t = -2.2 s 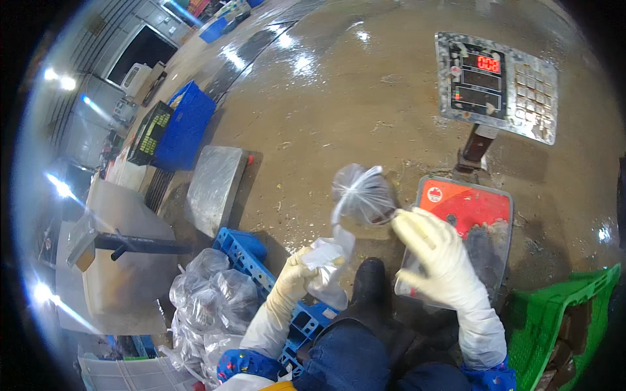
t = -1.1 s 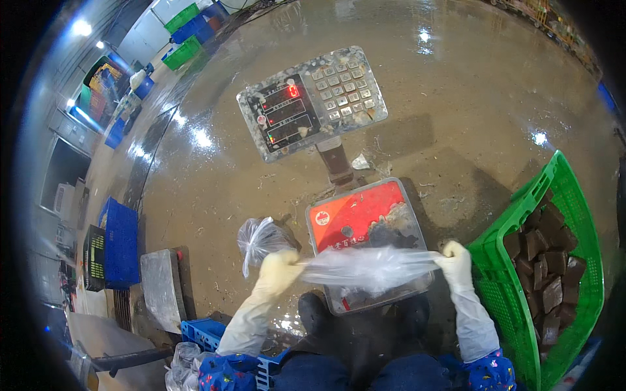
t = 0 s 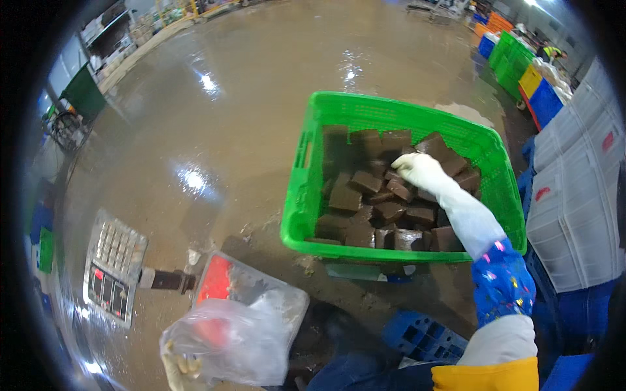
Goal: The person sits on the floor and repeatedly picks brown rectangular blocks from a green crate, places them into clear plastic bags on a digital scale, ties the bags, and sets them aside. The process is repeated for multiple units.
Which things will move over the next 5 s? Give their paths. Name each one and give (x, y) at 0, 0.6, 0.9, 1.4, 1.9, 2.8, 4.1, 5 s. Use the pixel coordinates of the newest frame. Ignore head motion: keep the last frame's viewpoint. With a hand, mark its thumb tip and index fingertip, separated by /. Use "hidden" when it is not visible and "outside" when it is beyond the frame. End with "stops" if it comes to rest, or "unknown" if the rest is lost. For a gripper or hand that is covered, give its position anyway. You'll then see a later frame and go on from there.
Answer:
clear plastic bag for blocks: (233, 340) (246, 307) (244, 330) (230, 326) (242, 328) (218, 346) (207, 328) (214, 347)
brown rectangular block: (401, 175) (375, 198) (238, 330) (243, 315) (243, 315) (243, 315) (243, 315) hidden
brown rectangular block: hidden hidden hidden (384, 228) (225, 335) (225, 335) hidden hidden
brown rectangular block: hidden hidden hidden hidden (463, 223) (267, 308) (199, 334) hidden
left hand: (182, 351)/(188, 337) (179, 333)/(196, 312) (183, 335)/(200, 314) (161, 350)/(193, 321) (179, 347)/(186, 331) (206, 365)/(199, 344) outside/(181, 378) (200, 371)/(203, 363)
right hand: (398, 188)/(395, 176) (389, 206)/(373, 188) (377, 236)/(359, 227) (375, 254)/(365, 237) (448, 217)/(453, 187) (295, 303)/(289, 286) (378, 178)/(375, 169) (214, 315)/(202, 280)

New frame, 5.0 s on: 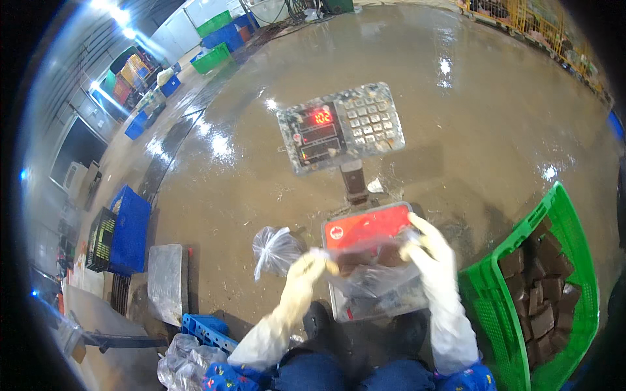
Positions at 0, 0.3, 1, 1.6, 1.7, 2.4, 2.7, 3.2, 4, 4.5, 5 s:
clear plastic bag for blocks: (372, 269) (379, 289) (398, 282) (392, 295) (388, 294) (378, 289) (367, 272) (377, 285) (370, 304) stops
left hand: (324, 268)/(332, 265) (361, 299)/(358, 275) (359, 276)/(367, 269) (365, 277)/(375, 273) (363, 276)/(372, 272) (326, 300)/(321, 300) (377, 295)/(377, 280) (371, 294)/(377, 288) (220, 342)/(197, 323) outside outside
right hand: (413, 252)/(425, 221) (375, 270)/(376, 259) (334, 290)/(341, 281) (378, 278)/(366, 252) (379, 273)/(371, 243) (422, 274)/(427, 275) (386, 289)/(381, 276) (388, 287)/(380, 278) (465, 282)/(468, 266) (452, 311)/(444, 280) outside

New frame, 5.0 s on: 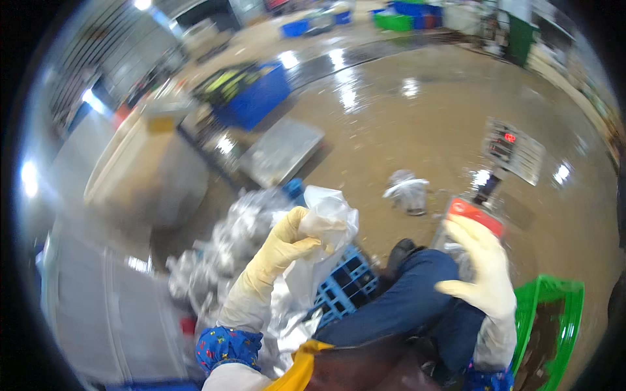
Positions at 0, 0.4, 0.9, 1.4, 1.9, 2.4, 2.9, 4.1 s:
clear plastic bag for blocks: (454, 249) (454, 249) (454, 249) (454, 249) (454, 249) (472, 261) (499, 231) (488, 250)
clear plastic outer bag: (318, 239) (466, 242) (525, 206) (506, 228) (484, 222) (450, 164) (483, 213) (478, 247)
left hand: (326, 242)/(325, 225) (470, 217)/(484, 183) (511, 231)/(500, 214) (455, 179)/(441, 159) (452, 182)/(457, 187) (461, 167)/(463, 150) (453, 237)/(455, 232) (449, 271)/(450, 274)
right hand: (446, 284)/(460, 229) (493, 264)/(491, 232) (507, 233)/(512, 232) (556, 218)/(542, 239) (509, 250)/(517, 232) (463, 258)/(466, 260) (495, 238)/(497, 236) (493, 252)/(499, 250)

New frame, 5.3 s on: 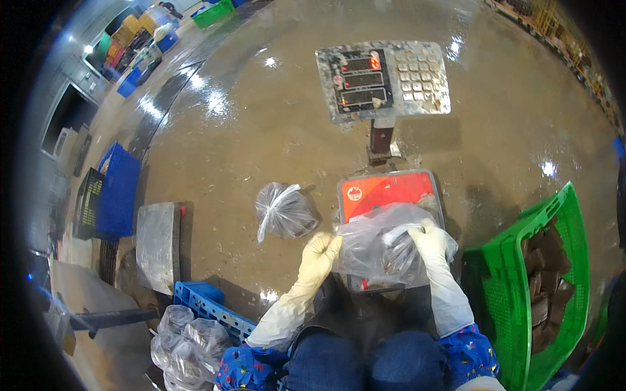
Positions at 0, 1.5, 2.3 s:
knotted clear bag of brown blocks: (287, 210) (430, 240) (413, 234)
clear plastic bag for blocks: (401, 252) (395, 236) (376, 226)
clear plastic outer bag: (381, 244) (382, 228) (393, 227)
left hand: (346, 246)/(346, 251) (353, 248)/(364, 240) (323, 213)/(330, 218)
right hand: (410, 232)/(420, 229) (437, 247)/(437, 231) (448, 232)/(448, 228)

